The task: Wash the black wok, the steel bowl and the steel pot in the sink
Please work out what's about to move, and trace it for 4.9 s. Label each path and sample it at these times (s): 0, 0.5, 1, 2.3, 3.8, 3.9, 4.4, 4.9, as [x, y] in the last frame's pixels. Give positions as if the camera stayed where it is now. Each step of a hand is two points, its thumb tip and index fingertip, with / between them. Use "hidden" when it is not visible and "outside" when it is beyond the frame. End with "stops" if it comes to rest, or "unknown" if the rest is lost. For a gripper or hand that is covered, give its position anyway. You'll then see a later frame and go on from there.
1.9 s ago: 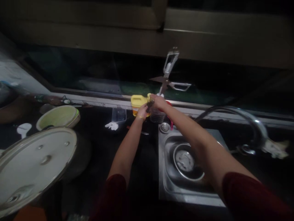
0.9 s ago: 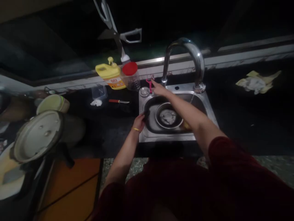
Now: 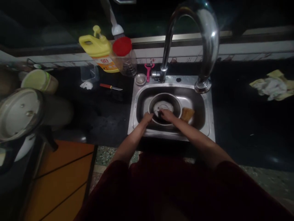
steel bowl: [164, 109] [132, 125] [130, 126] [130, 127] [132, 128] [132, 127] [133, 127] [134, 130]
dark steel wool scrubber: [160, 114] [134, 126] [125, 123] hidden hidden [124, 121] [130, 128] [137, 136]
left hand: [154, 115]/[153, 115] [117, 131]/[119, 130] [114, 127]/[115, 124] [115, 126]/[116, 123] [115, 122]/[117, 121] [114, 121]/[117, 120] [117, 117]/[120, 117] [121, 117]/[124, 115]
right hand: [162, 116]/[159, 112] [135, 128]/[134, 125] [125, 126]/[126, 125] [123, 132]/[123, 130] unknown

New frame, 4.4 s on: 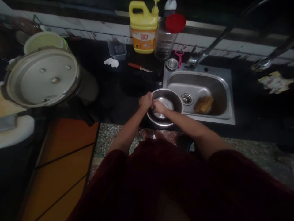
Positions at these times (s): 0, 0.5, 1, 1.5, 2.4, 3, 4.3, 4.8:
steel bowl: [165, 107] [166, 110] [167, 108] [167, 105] [165, 102] [165, 103] [165, 105] [167, 100]
dark steel wool scrubber: [161, 109] [168, 116] [161, 101] [164, 111] [165, 111] [166, 111] [164, 115] [158, 97]
left hand: [152, 95]/[151, 97] [157, 95]/[156, 95] [161, 92]/[159, 92] [156, 88]/[155, 84] [150, 96]/[148, 92] [152, 93]/[153, 88] [159, 89]/[162, 85] [150, 99]/[146, 93]
right hand: [156, 107]/[155, 108] [168, 119]/[167, 121] [160, 102]/[159, 103] [166, 113]/[164, 111] [157, 105]/[154, 106] [167, 115]/[167, 118] [164, 113]/[164, 116] [158, 94]/[157, 95]

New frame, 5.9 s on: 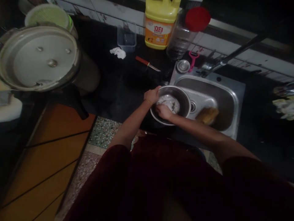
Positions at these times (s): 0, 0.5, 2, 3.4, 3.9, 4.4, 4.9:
steel bowl: [170, 105] [170, 105] [172, 101] [192, 98] [206, 101] [205, 96] [203, 101]
dark steel wool scrubber: [158, 109] [162, 97] [156, 109] [183, 109] hidden hidden hidden
left hand: [158, 92]/[159, 87] [159, 92]/[160, 87] [159, 89]/[159, 86] [184, 102]/[182, 98] [195, 105]/[195, 101] [197, 102]/[196, 94] [195, 104]/[193, 96]
right hand: [160, 110]/[158, 110] [165, 99]/[162, 98] [156, 111]/[154, 107] [186, 116]/[183, 108] [195, 96]/[194, 86] [201, 100]/[198, 94] [200, 102]/[197, 95]

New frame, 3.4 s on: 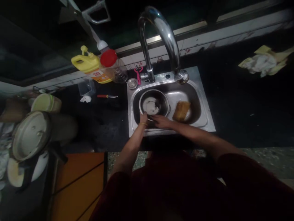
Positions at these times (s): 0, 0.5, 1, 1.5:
steel bowl: [153, 104] [159, 104] [157, 101] [158, 106]
left hand: [147, 112]/[146, 109] [151, 113]/[150, 109] [150, 110]/[148, 103] [149, 112]/[147, 106]
right hand: [155, 123]/[150, 117] [152, 103]/[147, 96] [161, 103]/[157, 98] [162, 106]/[157, 100]

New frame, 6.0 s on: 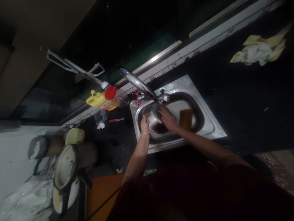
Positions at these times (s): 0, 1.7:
right hand: [162, 112]/[157, 108] [165, 97]/[159, 95]

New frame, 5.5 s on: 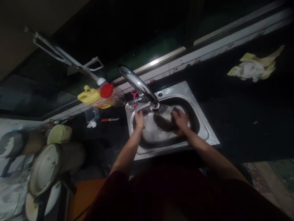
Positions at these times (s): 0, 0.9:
steel bowl: [165, 118] [162, 124]
right hand: [174, 112]/[175, 109] [165, 119]/[164, 124]

